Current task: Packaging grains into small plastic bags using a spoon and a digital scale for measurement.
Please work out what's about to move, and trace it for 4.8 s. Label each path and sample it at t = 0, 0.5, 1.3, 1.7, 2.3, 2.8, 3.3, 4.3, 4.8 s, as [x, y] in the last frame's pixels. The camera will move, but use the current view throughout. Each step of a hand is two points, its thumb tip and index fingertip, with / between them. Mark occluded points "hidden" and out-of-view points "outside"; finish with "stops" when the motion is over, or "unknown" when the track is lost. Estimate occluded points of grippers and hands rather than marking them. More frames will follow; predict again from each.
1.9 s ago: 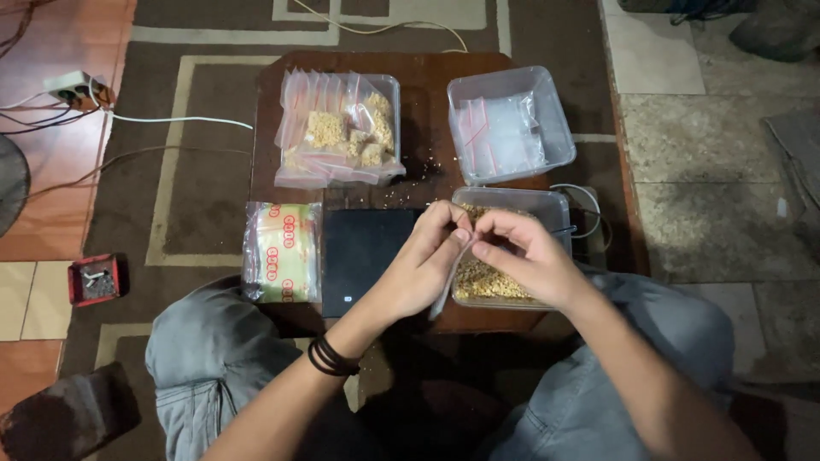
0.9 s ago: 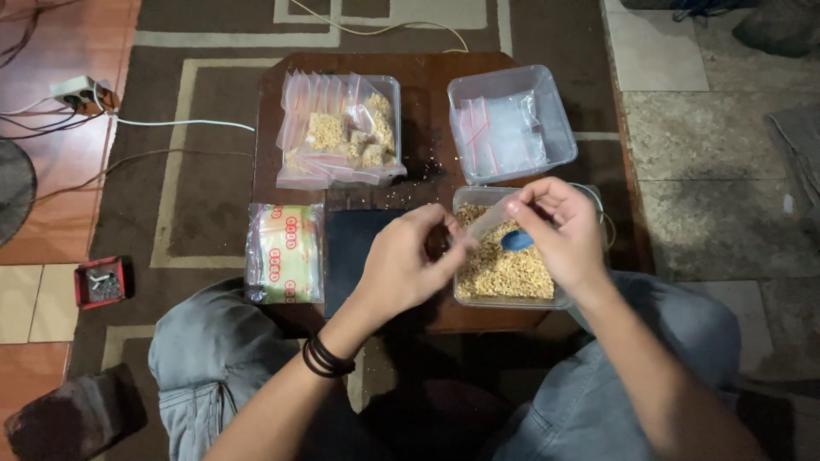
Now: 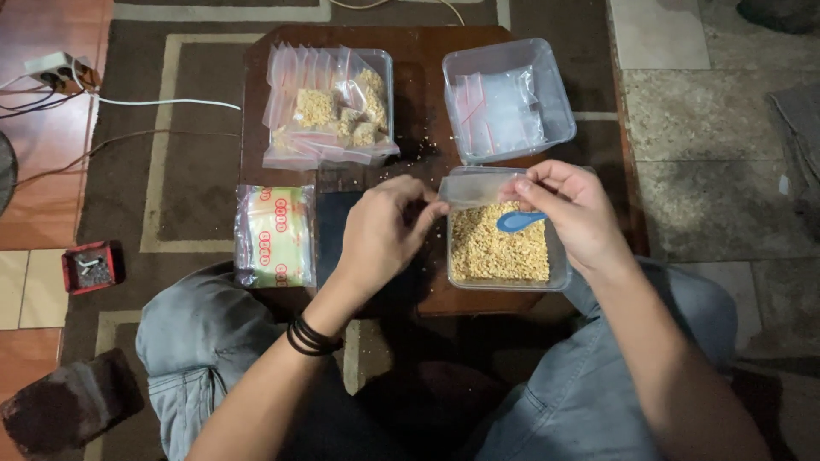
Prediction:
small clear zip bag: [479, 190] [453, 227] [448, 213] [447, 210] [446, 208] [444, 207] [445, 207] [451, 211] [450, 212]
blue plastic spoon: [533, 218] [533, 218] [529, 218] [532, 200] [501, 205] [495, 238] [479, 256] [515, 249] [528, 246]
left hand: [445, 207]/[435, 210] [475, 237]/[462, 207] [474, 229]/[464, 206] [471, 234]/[457, 200] [470, 231]/[453, 199] [468, 228]/[451, 196] [468, 227]/[452, 196] [472, 234]/[458, 201] [473, 235]/[455, 206]
right hand: [517, 184]/[521, 187] [477, 236]/[489, 229] [538, 217]/[539, 203] [539, 205]/[546, 207] [507, 216]/[510, 209] [500, 239]/[502, 245] [487, 257]/[479, 251] [523, 246]/[516, 242] [545, 241]/[523, 238]

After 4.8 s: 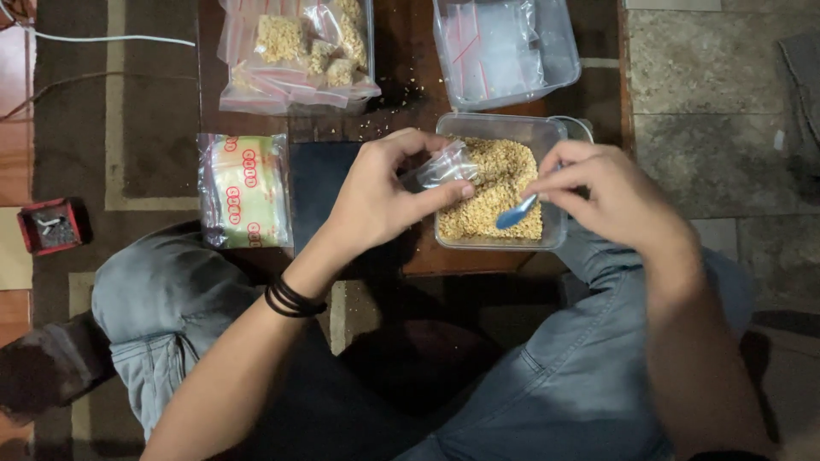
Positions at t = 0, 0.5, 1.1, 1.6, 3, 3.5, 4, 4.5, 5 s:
small clear zip bag: [442, 166] [445, 167] [444, 169] [447, 173] [457, 189] [459, 192] [471, 195] [469, 186] [465, 181]
blue plastic spoon: [528, 205] [525, 179] [528, 179] [497, 198] [492, 189] [520, 176] [512, 175] [558, 147] [505, 191]
left hand: [469, 194]/[448, 159] [471, 196]/[451, 158] [470, 197]/[453, 156] [468, 198]/[452, 159] [471, 212]/[457, 172] [472, 217]/[452, 178] [488, 216]/[475, 171] [488, 210]/[472, 167] [482, 203]/[465, 157]
right hand: [547, 199]/[523, 195] [537, 172]/[516, 170] [545, 173]/[529, 178] [509, 191]/[499, 200] [503, 178]/[502, 183] [535, 166]/[533, 173] [529, 168]/[526, 176] [579, 140]/[573, 141] [522, 175]/[519, 180]

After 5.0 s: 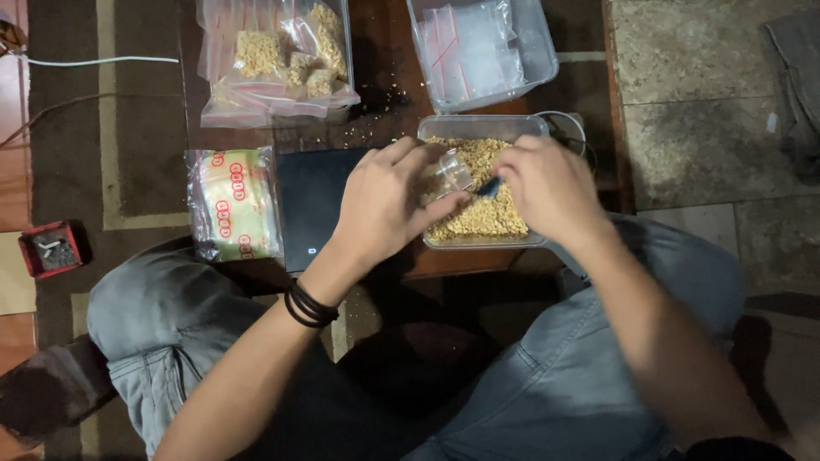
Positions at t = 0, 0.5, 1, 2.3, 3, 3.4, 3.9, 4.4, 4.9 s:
small clear zip bag: [445, 178] [447, 186] [464, 191] [446, 167] [467, 187] [463, 190] [442, 156] [443, 157] [464, 188]
blue plastic spoon: [491, 186] [504, 172] [501, 163] [493, 167] [553, 144] [502, 164] [504, 167] [493, 181] [548, 152]
left hand: [462, 199]/[443, 154] [461, 206]/[448, 164] [477, 216]/[465, 169] [453, 159]/[444, 137] [485, 211]/[472, 163] [486, 207]/[473, 159] [463, 179]/[439, 148] [465, 176]/[443, 145] [480, 210]/[469, 165]
right hand: [506, 169]/[504, 174] [514, 164]/[511, 166] [518, 153]/[507, 153] [501, 161]/[497, 163] [580, 137]/[564, 140] [521, 150]/[510, 152] [528, 162]/[519, 163] [498, 172]/[496, 171] [570, 147]/[556, 144]

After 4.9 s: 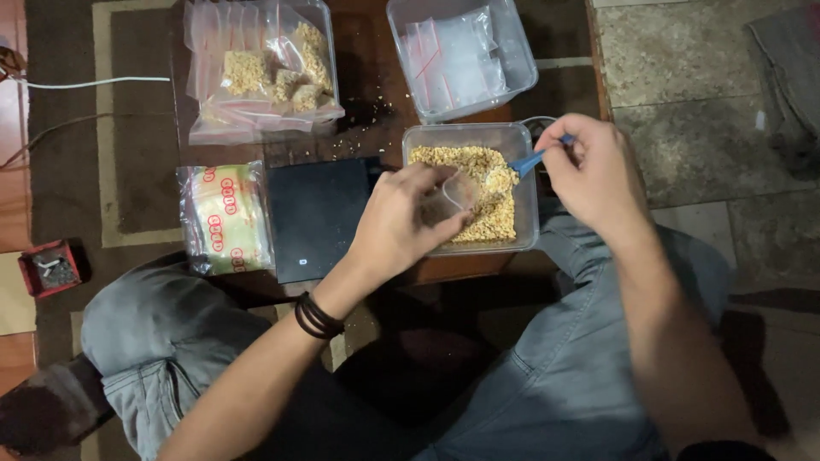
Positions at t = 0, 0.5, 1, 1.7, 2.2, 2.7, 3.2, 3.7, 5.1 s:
small clear zip bag: [450, 197] [453, 199] [433, 178] [435, 188] [455, 198] [447, 199] [441, 194] [443, 192] [448, 199]
blue plastic spoon: [532, 160] [481, 171] [511, 166] [505, 180] [508, 162] [536, 145] [484, 180] [496, 180] [480, 163]
left hand: [466, 218]/[454, 175] [466, 219]/[456, 176] [453, 195]/[430, 166] [456, 207]/[438, 174] [471, 221]/[460, 176] [461, 219]/[447, 174] [462, 208]/[450, 169] [463, 205]/[449, 168] [467, 216]/[452, 180]
right hand: [553, 155]/[539, 152] [505, 160]/[489, 157] [532, 153]/[522, 155] [519, 170]/[510, 171] [530, 151]/[518, 151] [568, 136]/[565, 130] [492, 178]/[486, 179] [509, 170]/[507, 172] [498, 160]/[489, 160]

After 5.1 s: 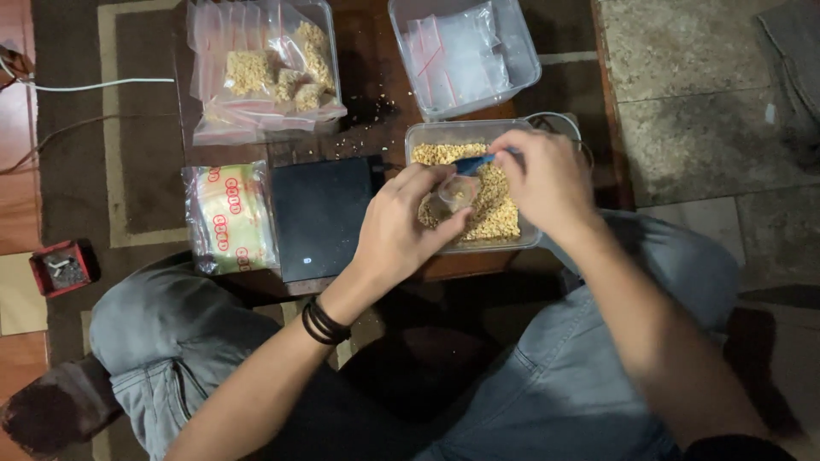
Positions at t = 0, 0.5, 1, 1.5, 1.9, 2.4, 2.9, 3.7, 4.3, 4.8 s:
small clear zip bag: [451, 197] [448, 198] [452, 194] [449, 192] [431, 172] [431, 170] [434, 168] [449, 197] [447, 182] [457, 175]
blue plastic spoon: [484, 160] [488, 178] [522, 154] [503, 151] [482, 155] [483, 176] [484, 196] [475, 169] [498, 187] [464, 200]
left hand: [470, 214]/[455, 177] [468, 214]/[456, 175] [468, 210]/[451, 176] [469, 211]/[450, 171] [447, 184]/[423, 158] [449, 185]/[425, 144] [448, 186]/[427, 149] [467, 216]/[454, 170] [465, 198]/[444, 150] [468, 212]/[445, 175]
right hand: [502, 157]/[493, 156] [501, 165]/[498, 174] [550, 144]/[536, 143] [544, 140]/[525, 139] [507, 157]/[494, 156] [482, 189]/[468, 195] [499, 185]/[495, 185] [511, 154]/[493, 156] [516, 181]/[513, 180] [461, 195]/[468, 139]

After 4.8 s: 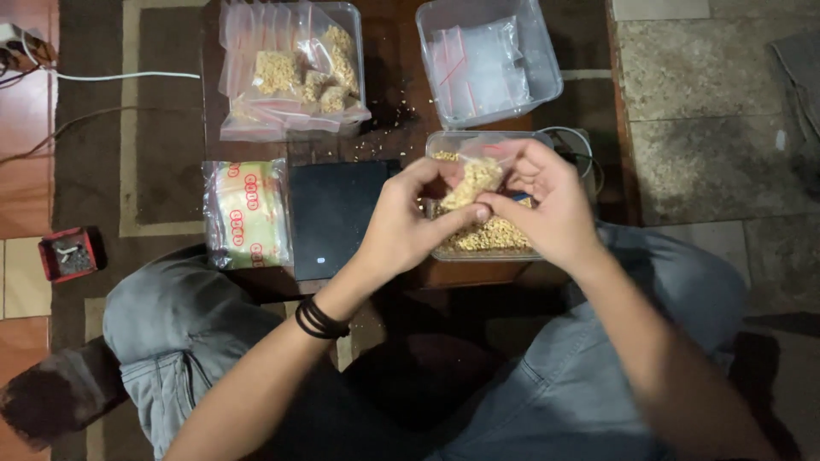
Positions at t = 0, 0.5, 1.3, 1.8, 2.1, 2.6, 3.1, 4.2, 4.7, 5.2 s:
small clear zip bag: [474, 181] [481, 176] [482, 182] [479, 177] [483, 182] [494, 178] [509, 188] [509, 190] [489, 179] [483, 176]
left hand: [485, 217]/[463, 180] [480, 206]/[465, 185] [480, 203]/[470, 201] [481, 208]/[451, 217] [485, 225]/[455, 204] [488, 232]/[468, 199] [463, 222]/[482, 147] [468, 220]/[480, 147] [467, 192]/[464, 196] [476, 200]/[463, 181]
right hand: [477, 201]/[486, 146] [485, 189]/[493, 161] [486, 198]/[500, 166] [473, 217]/[481, 166] [478, 202]/[486, 167] [493, 189]/[494, 168] [503, 199]/[499, 177] [507, 199]/[501, 181] [485, 190]/[482, 161] [508, 166]/[492, 155]

